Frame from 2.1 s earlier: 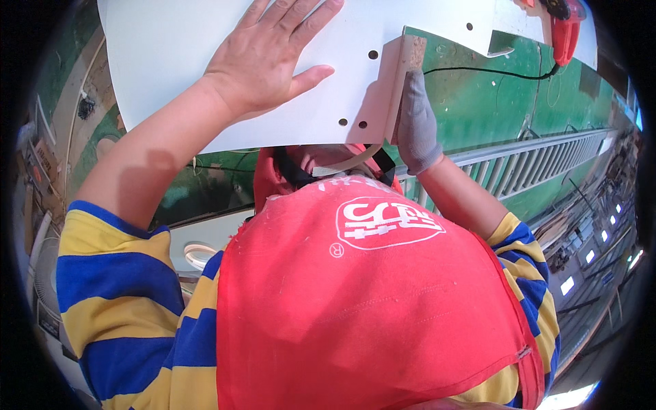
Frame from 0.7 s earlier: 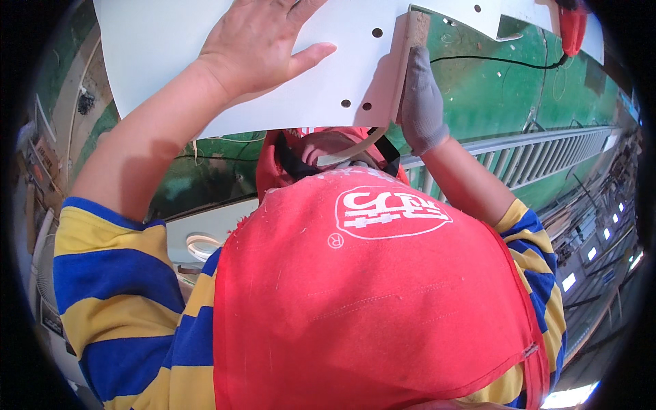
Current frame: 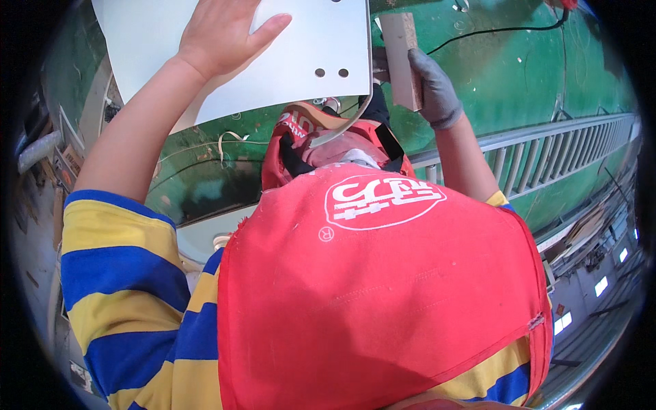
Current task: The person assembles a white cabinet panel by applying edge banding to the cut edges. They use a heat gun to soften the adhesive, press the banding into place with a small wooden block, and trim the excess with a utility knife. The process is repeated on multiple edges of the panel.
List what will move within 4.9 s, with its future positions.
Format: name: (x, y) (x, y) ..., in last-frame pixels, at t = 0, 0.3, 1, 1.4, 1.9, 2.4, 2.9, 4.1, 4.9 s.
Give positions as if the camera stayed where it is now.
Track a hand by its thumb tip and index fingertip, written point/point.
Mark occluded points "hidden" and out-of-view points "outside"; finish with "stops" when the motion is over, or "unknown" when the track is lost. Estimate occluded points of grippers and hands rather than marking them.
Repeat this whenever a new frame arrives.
small wooden block: (401, 60) (393, 63) (402, 68) (415, 70) (412, 66) (390, 55) (423, 67) (381, 36) (359, 76)
left hand: (281, 23)/outside (277, 21)/outside (301, 26)/outside unknown
right hand: (413, 49)/(385, 43) (409, 37)/(386, 28) (384, 66)/(389, 35) (400, 57)/(397, 34) (388, 64)/(397, 32) (403, 28)/(364, 20) (425, 49)/(400, 35) outside (350, 41)/(339, 42)

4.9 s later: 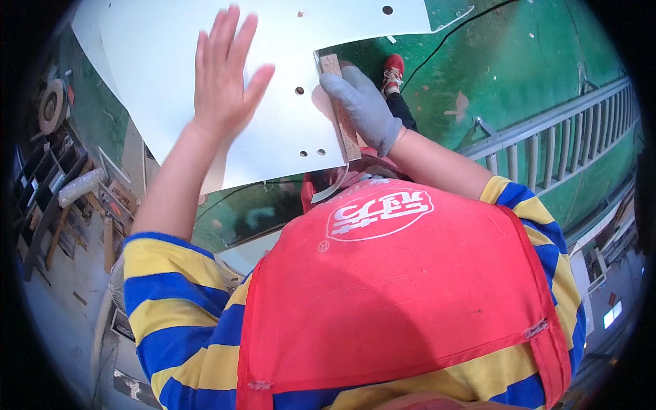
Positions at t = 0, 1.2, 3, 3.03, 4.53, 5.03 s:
small wooden block: (340, 108) (351, 132) outside stops
orange utility knife: hidden hidden (566, 15) (561, 35) (354, 169) (357, 158)
white edge banding end piece: (331, 188) (331, 188) (335, 172) (332, 173) (329, 170) (334, 160)
left hand: (271, 62)/(258, 16) (272, 34)/outside (269, 147)/(292, 135) (268, 146)/(293, 136) (278, 134)/(307, 137) (279, 128)/(306, 126)
right hand: (324, 78)/(321, 76) (339, 80)/(308, 100) (555, 11)/outside (545, 12)/outside (400, 149)/(381, 132) (402, 143)/(386, 128)

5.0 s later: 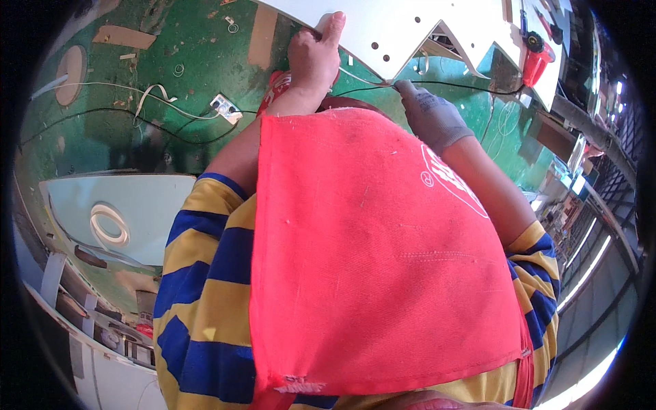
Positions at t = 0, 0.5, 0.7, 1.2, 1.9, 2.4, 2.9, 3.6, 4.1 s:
orange utility knife: (400, 86) (409, 90) (397, 86) (385, 77) (475, 126) (475, 93) (461, 100) (460, 71) (439, 74)
white edge banding end piece: (359, 77) (357, 77) (356, 77) (329, 98) (465, 85) hidden hidden hidden hidden
white edge banding end piece: (483, 76) (483, 76) (483, 76) (483, 76) (483, 76) (475, 69) (467, 62) (487, 62) (489, 63)
left hand: (341, 17)/(331, 42) (339, 13)/(328, 42) (336, 12)/(326, 36) (307, 40)/(302, 48) (461, 90)/(459, 90) (465, 72)/(463, 81) (473, 52)/(469, 52) (484, 50)/(486, 55) (485, 52)/(489, 55)
right hand: (412, 107)/(404, 90) (418, 108)/(412, 93) (406, 106)/(401, 93) (383, 86)/(391, 73) (478, 109)/(472, 113) (490, 79)/(482, 78) (457, 102)/(459, 97) (460, 84)/(458, 82) (440, 89)/(437, 88)

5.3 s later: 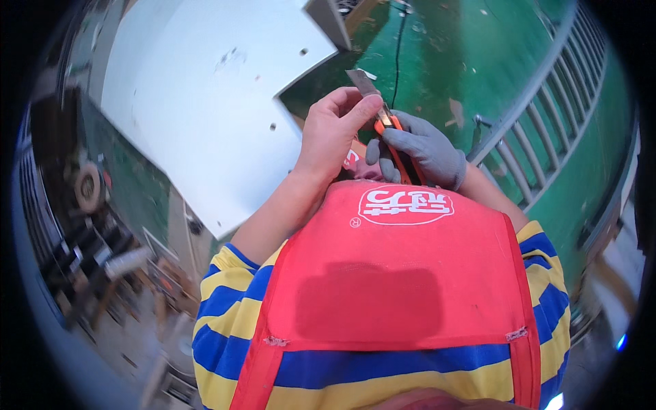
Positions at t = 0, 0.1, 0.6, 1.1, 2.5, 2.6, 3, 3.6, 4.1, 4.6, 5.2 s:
orange utility knife: (390, 128) (372, 140) (390, 115) (383, 135) (372, 117) (374, 121) (374, 121) (356, 89) (356, 67) (429, 82) (404, 66)
thin curled banding shaving: hidden hidden hidden hidden (305, 146) (307, 146) (308, 141) (306, 118) (312, 71) (297, 97) (297, 97)
left hand: (377, 101)/(378, 100) (354, 112)/(360, 116) (217, 109)/(213, 112) (253, 81)/(223, 81) (259, 85)/(229, 82) (259, 85)/(229, 82) unknown
right hand: (386, 128)/(368, 131) (370, 142)/(354, 146) (385, 128)/(376, 103) (388, 147)/(376, 126) (379, 126)/(364, 107) (382, 131)/(368, 112) (381, 130)/(371, 111) (361, 95)/(352, 77) (357, 79)/(359, 61) (424, 71)/(417, 63) (391, 58)/(385, 60)

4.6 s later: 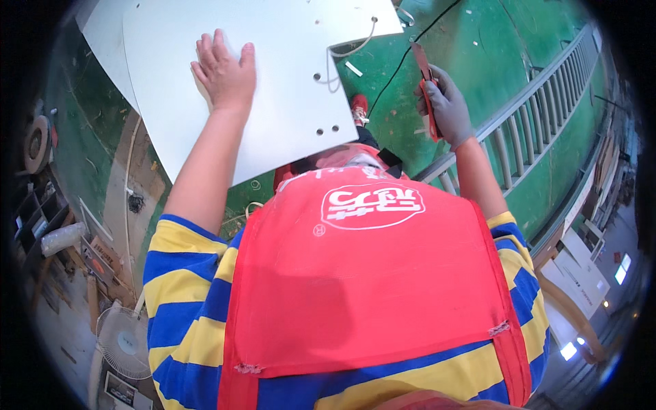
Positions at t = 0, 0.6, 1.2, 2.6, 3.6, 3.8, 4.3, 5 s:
orange utility knife: (427, 92) (409, 70) (410, 81) (411, 85) (407, 70) (407, 70) (402, 81) (375, 91)
thin curled banding shaving: (356, 48) (356, 48) (356, 48) (356, 48) (356, 48) (356, 48) (356, 48) (328, 98)
left hand: (251, 45)/(217, 30) (227, 13)/(183, 1) (243, 8)/outside (233, 4)/outside (227, 4)/outside unknown
right hand: (427, 81)/(420, 71) (400, 59)/(389, 58) (400, 68)/(391, 68) (399, 69)/(389, 73) (398, 65)/(388, 69) (396, 66)/(390, 72) (385, 71)/(378, 79) (355, 77)/(352, 88)

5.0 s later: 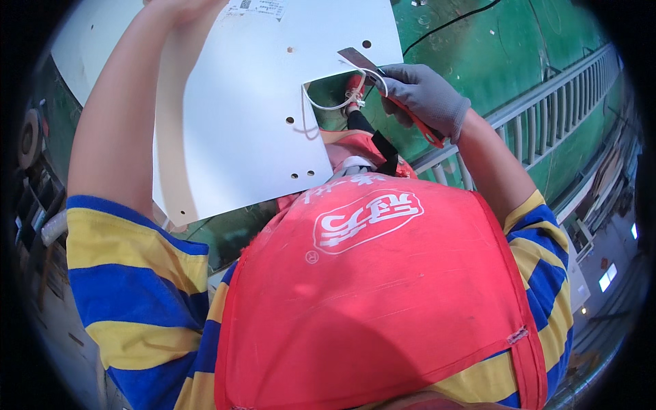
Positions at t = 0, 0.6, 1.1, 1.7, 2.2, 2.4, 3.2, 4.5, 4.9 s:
orange utility knife: (396, 98) (327, 101) (385, 108) (359, 120) (333, 44) hidden hidden (363, 86) hidden
thin curled banding shaving: (345, 102) (308, 131) (286, 143) (286, 143) (286, 143) (286, 143) (286, 143) hidden hidden
right hand: (376, 81)/(370, 90) (321, 101)/(321, 105) (377, 100)/(366, 81) (344, 99)/(336, 91) (332, 41)/(325, 28) (340, 38)/(330, 26) (362, 28)/(352, 12) (355, 50)/(352, 32) (328, 53)/(323, 36)

